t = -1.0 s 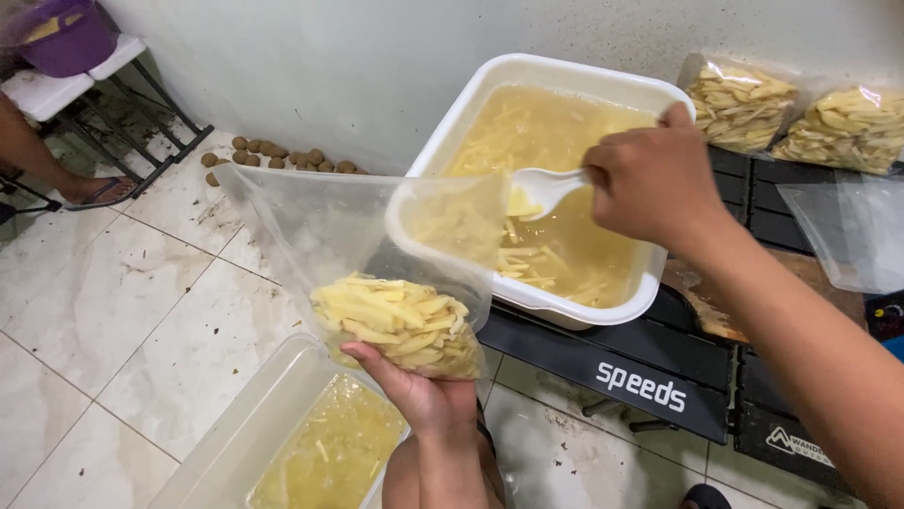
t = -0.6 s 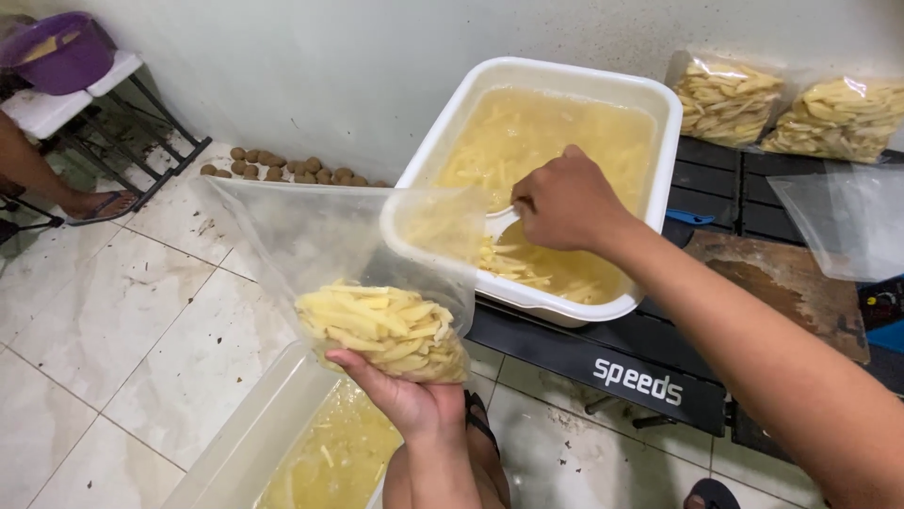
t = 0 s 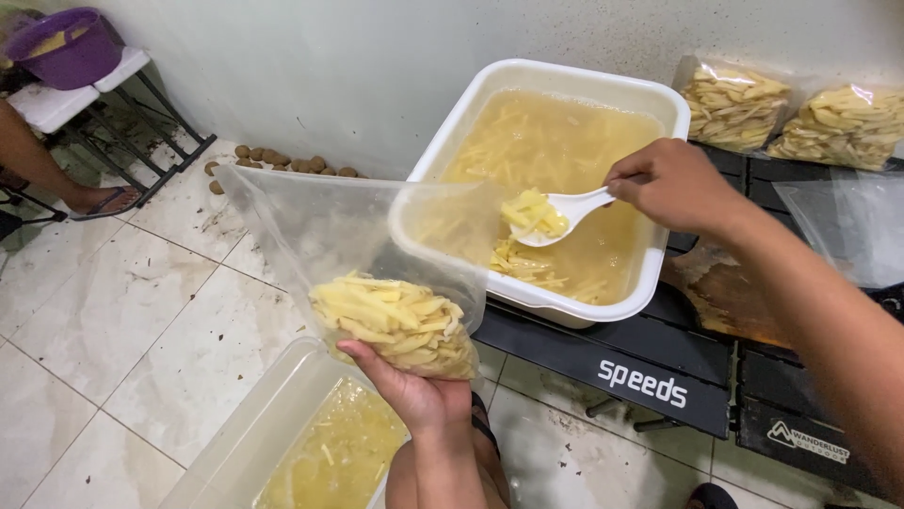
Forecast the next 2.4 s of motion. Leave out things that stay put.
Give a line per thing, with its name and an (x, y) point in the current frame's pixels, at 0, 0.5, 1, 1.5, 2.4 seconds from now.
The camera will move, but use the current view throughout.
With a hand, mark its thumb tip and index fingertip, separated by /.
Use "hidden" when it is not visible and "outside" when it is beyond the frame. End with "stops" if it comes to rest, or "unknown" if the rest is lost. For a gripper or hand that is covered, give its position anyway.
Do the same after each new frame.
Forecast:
white plastic spoon: (568, 211) (596, 234) (582, 254) (599, 251) (615, 274)
clear plastic bag of potato strips: (381, 281) (395, 280) (395, 279) (397, 278) (402, 278)
left hand: (343, 349)/(364, 286) (356, 347)/(375, 287) (357, 346)/(376, 287) (359, 344)/(380, 284) (364, 341)/(384, 286)
right hand: (612, 184)/(604, 197) (646, 212)/(628, 210) (618, 225)/(608, 238) (640, 224)/(632, 235) (670, 265)/(663, 263)

